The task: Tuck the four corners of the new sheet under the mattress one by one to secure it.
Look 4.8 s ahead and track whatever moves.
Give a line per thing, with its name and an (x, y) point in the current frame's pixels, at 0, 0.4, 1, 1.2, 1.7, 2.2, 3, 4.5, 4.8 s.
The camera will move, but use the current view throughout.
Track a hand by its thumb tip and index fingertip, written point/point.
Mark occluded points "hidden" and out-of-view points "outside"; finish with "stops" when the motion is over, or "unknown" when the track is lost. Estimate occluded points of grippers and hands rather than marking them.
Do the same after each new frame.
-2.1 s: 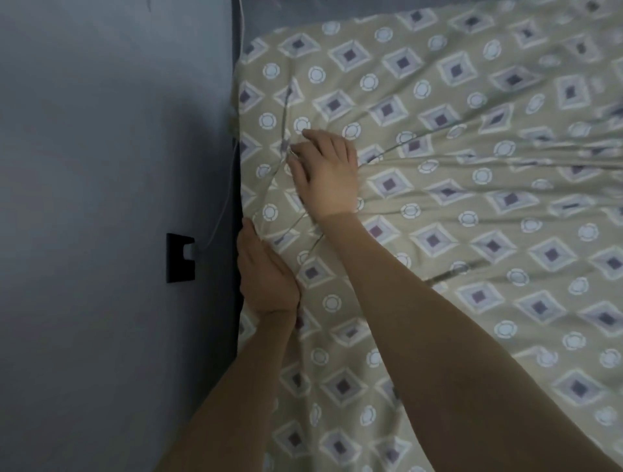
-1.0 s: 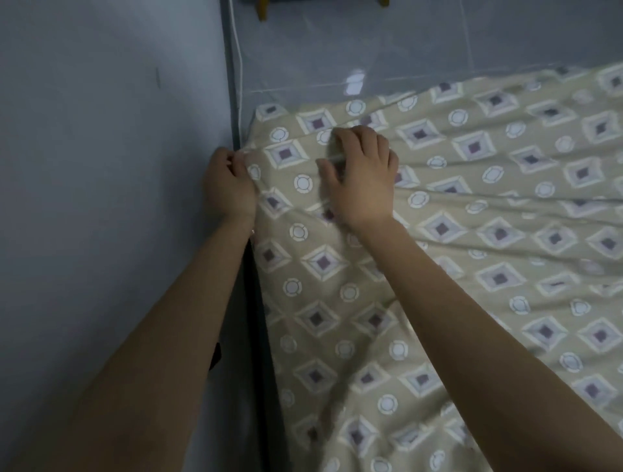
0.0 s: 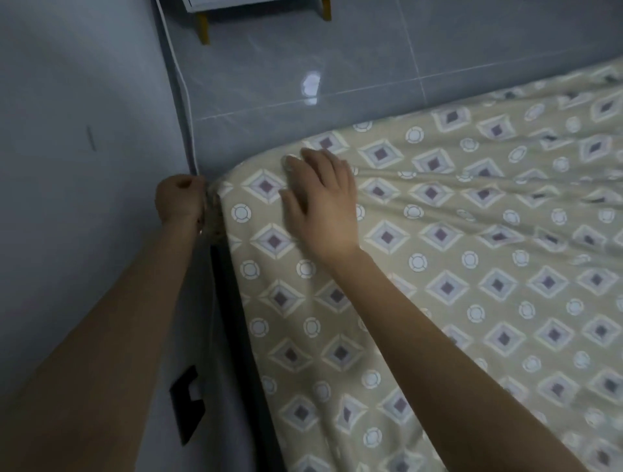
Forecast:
beige diamond-patterned bed sheet: (438, 263) (462, 277) (524, 361) (541, 432) outside outside outside (599, 302) (599, 302)
left hand: (202, 174)/(206, 178) (255, 170)/(249, 150) outside/(425, 450) outside/(419, 442) outside outside outside unknown
right hand: (289, 192)/(292, 162) (350, 218)/(355, 193) (494, 427)/(503, 389) outside/(533, 458) outside outside outside unknown

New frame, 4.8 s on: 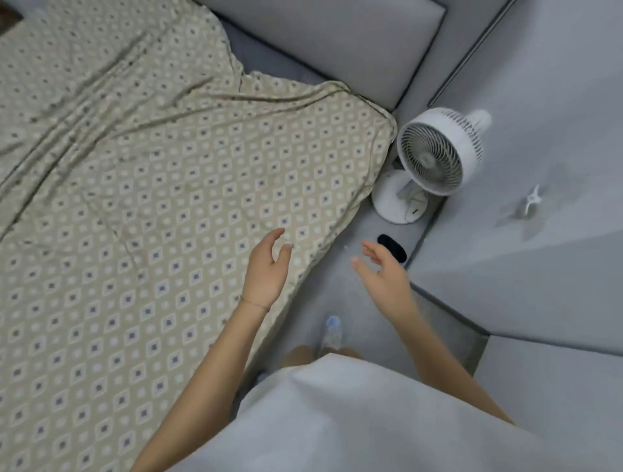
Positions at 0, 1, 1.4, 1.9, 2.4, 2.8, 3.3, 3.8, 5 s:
beige diamond-patterned bed sheet: (156, 214) (156, 214) (282, 127) (297, 117) (305, 114) (304, 118) (310, 119) (317, 126) (318, 121)
left hand: (285, 243)/(282, 226) (335, 85)/(335, 87) (330, 99)/(324, 87) (335, 87)/(333, 90) (341, 89)/(340, 90) (351, 113)/(347, 96) (350, 104)/(348, 96) (349, 102)/(349, 93) (371, 116)/(373, 108)
right hand: (354, 257)/(361, 240) (370, 93)/(372, 94) (362, 108)/(379, 114) (374, 105)/(373, 110) (378, 108)/(377, 111) (368, 117)/(377, 117) (369, 117)/(374, 113) (376, 118)/(382, 114) (385, 127)/(392, 121)

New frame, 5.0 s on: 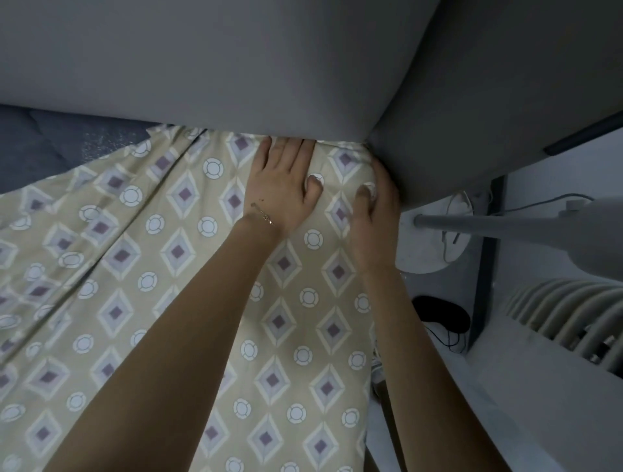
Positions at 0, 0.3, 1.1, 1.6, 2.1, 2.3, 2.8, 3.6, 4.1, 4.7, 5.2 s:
beige diamond-patterned bed sheet: (175, 282) (171, 294) (125, 342) (99, 298) (74, 278) (85, 277) (110, 268) (91, 265) (47, 289) outside outside
left hand: (312, 174)/(306, 138) (309, 174)/(307, 137) (13, 233)/outside outside outside outside outside outside outside outside outside
right hand: (364, 191)/(372, 158) (359, 186)/(370, 151) (106, 202)/(103, 179) (4, 139)/(20, 134) (36, 146)/(29, 131) (68, 161)/(65, 136) (78, 162)/(68, 138) (60, 150)/(58, 116) outside outside outside

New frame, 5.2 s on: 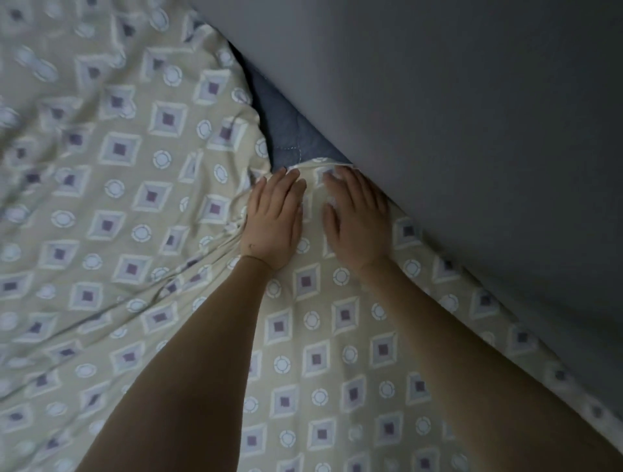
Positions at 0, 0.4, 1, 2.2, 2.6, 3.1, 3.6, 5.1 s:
beige diamond-patterned bed sheet: (224, 263) (202, 248) (207, 250) (191, 226) (201, 225) (208, 235) (220, 242) (170, 209)
left hand: (297, 205)/(299, 184) (279, 186)/(286, 167) (149, 21)/(152, 27) (245, 111)/(233, 101) (251, 84)/(252, 75) (281, 153)/(288, 117) (281, 150)/(283, 137) (269, 122)/(274, 109)
right hand: (332, 200)/(333, 174) (331, 194)/(338, 171) (334, 190)/(337, 165) (334, 193)/(343, 167) (334, 194)/(348, 167) stops

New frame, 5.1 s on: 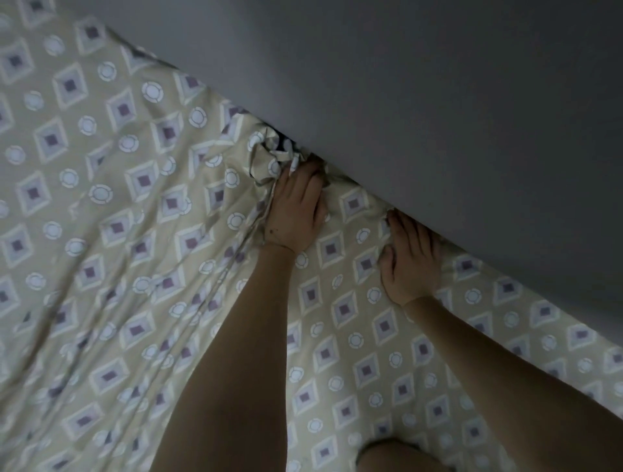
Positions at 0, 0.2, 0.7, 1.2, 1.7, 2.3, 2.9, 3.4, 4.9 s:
beige diamond-patterned bed sheet: (243, 292) (241, 280) (253, 293) (198, 246) (158, 209) (145, 200) (126, 190) (98, 175) (43, 182)
left hand: (317, 190)/(319, 177) (313, 188)/(317, 176) (270, 195)/(276, 171) (199, 129)/(184, 91) (160, 88)/(145, 57) (95, 41)/(80, 11) (84, 41)/(80, 12) (93, 47)/(84, 16) outside
right hand: (391, 241)/(394, 213) (369, 231)/(375, 203) (342, 205)/(355, 180) (238, 167)/(263, 135) (228, 137)/(249, 108) (227, 138)/(225, 109) (137, 72)/(165, 39) (141, 71)/(176, 51) (101, 80)/(94, 47)

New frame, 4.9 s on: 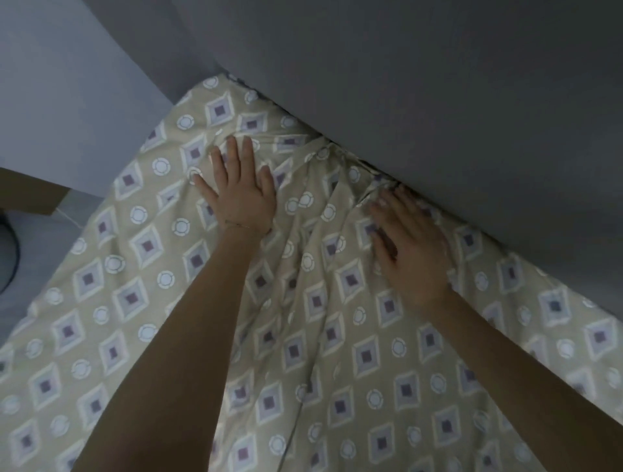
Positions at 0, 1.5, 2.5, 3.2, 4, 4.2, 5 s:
beige diamond-patterned bed sheet: (297, 311) (255, 286) (249, 283) (307, 309) (312, 308) (298, 329) (249, 340)
left hand: (259, 167)/(241, 140) (215, 171)/(194, 143) (192, 120)/(191, 103) (297, 196)/(297, 167) (353, 173)/(351, 166) (292, 230)/(294, 208) (148, 273)/(111, 254)
right hand: (377, 223)/(377, 195) (257, 149)/(252, 123) (224, 123)/(221, 90) (346, 192)/(360, 156) (389, 179)/(401, 174) (389, 181)/(398, 174) (198, 241)/(192, 199)

